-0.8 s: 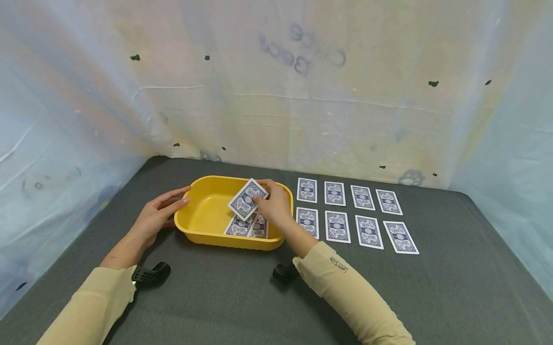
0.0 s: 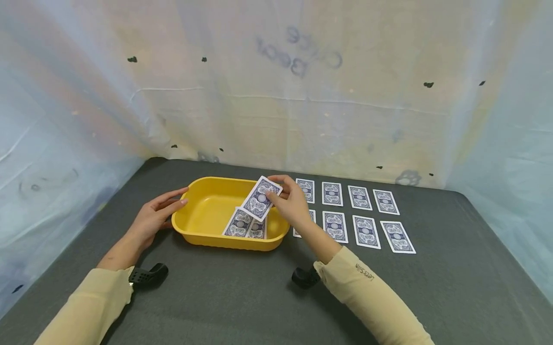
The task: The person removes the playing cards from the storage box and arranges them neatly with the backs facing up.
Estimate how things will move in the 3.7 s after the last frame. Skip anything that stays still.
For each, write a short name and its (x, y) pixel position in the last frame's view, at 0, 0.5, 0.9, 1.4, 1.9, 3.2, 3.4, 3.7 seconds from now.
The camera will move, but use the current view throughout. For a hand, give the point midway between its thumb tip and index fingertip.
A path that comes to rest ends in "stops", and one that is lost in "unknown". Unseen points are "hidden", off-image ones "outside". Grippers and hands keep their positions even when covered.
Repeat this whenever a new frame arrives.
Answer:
blue-backed playing card: (261, 198) (275, 206) (290, 218) (302, 238) (303, 257) (303, 265) stops
right hand: (263, 187) (275, 193) (288, 205) (299, 225) (298, 244) (299, 242) (295, 231) (284, 215)

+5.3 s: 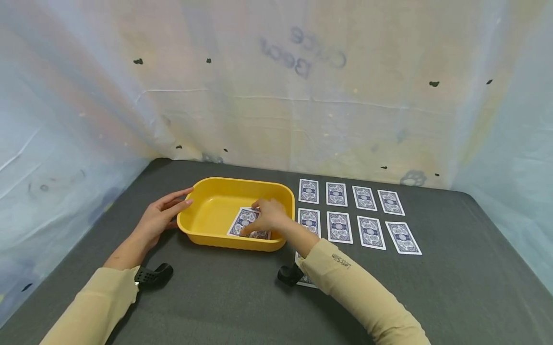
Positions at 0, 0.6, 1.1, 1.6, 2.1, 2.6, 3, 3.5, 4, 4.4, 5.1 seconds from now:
blue-backed playing card: (245, 223) (244, 223) (238, 223) (238, 218) (252, 214) (278, 213) (301, 222) (326, 245) (338, 264) (342, 270) (343, 270)
right hand: (242, 220) (243, 224) (237, 221) (237, 210) (253, 204) (281, 205) (303, 213) (326, 236) (335, 254) (338, 260) (330, 243)

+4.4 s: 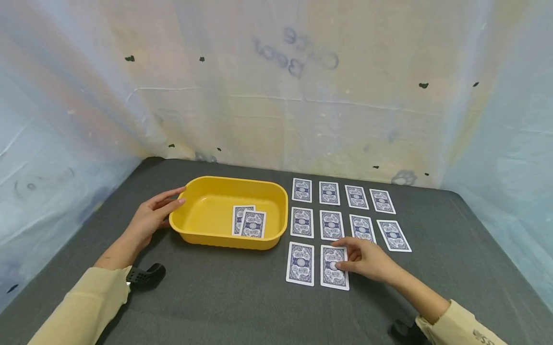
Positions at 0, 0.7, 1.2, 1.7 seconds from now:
right hand: (330, 258) (323, 241) (304, 224) (275, 210)

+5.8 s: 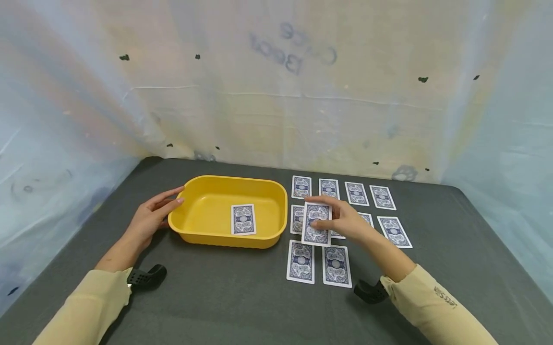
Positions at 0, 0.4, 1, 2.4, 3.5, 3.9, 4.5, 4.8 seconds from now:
blue-backed playing card: (316, 223) (344, 240) (368, 263) (371, 269) stops
right hand: (305, 213) (330, 229) (353, 252) (338, 233) (279, 204) (254, 200) (231, 203) (231, 204)

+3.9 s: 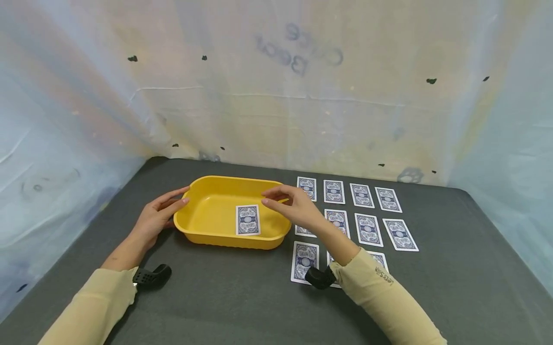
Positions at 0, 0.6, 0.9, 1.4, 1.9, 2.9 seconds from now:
right hand: (259, 201) (235, 203) (236, 204) (238, 218) (237, 221) (242, 199)

